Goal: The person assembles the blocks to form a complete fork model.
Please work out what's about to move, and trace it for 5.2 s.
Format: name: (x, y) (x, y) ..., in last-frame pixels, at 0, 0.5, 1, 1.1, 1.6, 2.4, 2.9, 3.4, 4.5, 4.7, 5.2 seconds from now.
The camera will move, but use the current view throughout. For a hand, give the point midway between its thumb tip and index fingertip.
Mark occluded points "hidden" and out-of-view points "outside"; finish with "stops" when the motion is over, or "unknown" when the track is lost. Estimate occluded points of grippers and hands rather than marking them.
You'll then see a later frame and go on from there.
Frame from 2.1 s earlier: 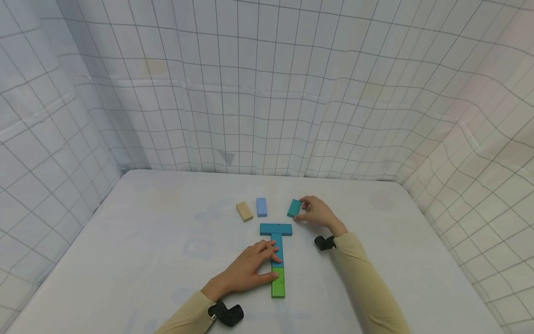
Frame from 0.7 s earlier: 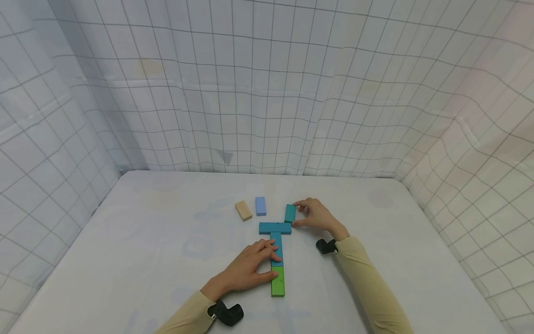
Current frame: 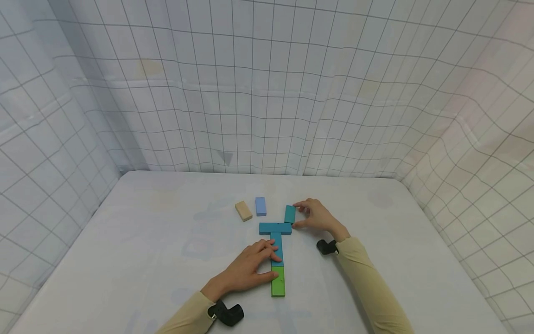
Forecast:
small lavender-blue block: (260, 206) (260, 206) (260, 206) (260, 206) (260, 206) (260, 206) (260, 206) (260, 206) (267, 207) (270, 208) (272, 209)
right hand: (284, 216) (284, 217) (284, 216) (284, 216) (284, 216) (284, 216) (285, 216) (278, 205) (263, 211) (265, 212) (268, 214)

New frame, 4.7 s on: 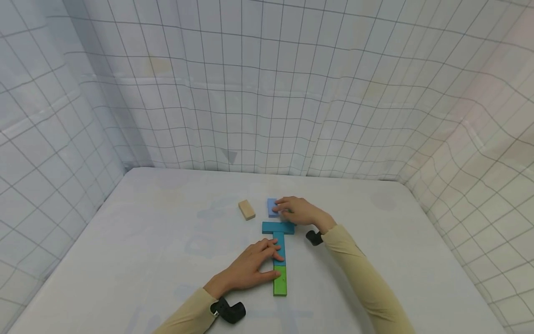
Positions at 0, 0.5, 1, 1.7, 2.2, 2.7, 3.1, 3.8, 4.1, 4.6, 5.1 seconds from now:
right hand: (269, 211) (271, 213) (272, 215) (274, 217) (275, 218) (273, 218) (273, 217) (268, 215) (269, 222) (270, 229) (270, 230)

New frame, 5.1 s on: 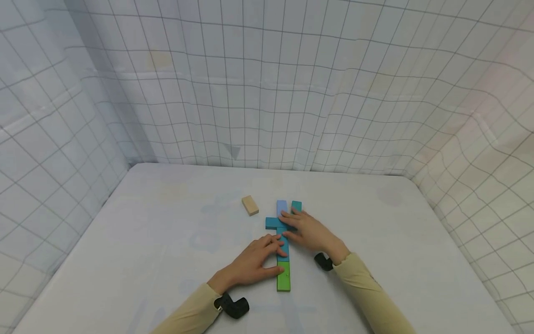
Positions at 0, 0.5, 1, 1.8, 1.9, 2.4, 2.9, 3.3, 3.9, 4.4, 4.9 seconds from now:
small natural wood block: (250, 205) (250, 205) (250, 205) (250, 205) (250, 205) (250, 205) (251, 205) (251, 204) (262, 206) (265, 207) (266, 208)
left hand: (277, 263) (277, 263) (277, 263) (277, 263) (277, 263) (277, 262) (242, 204) (240, 200) (251, 201) stops

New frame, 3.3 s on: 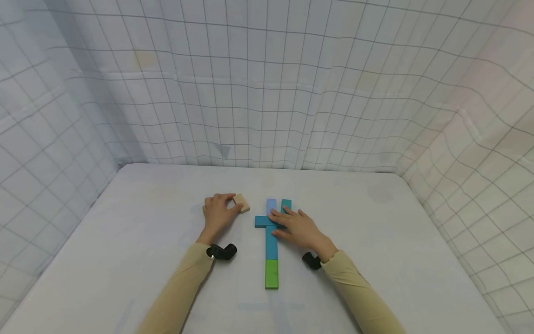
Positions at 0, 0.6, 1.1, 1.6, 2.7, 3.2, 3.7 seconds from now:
small natural wood block: (241, 203) (252, 205) (255, 206) stops
left hand: (230, 199) (241, 200) (244, 202) stops

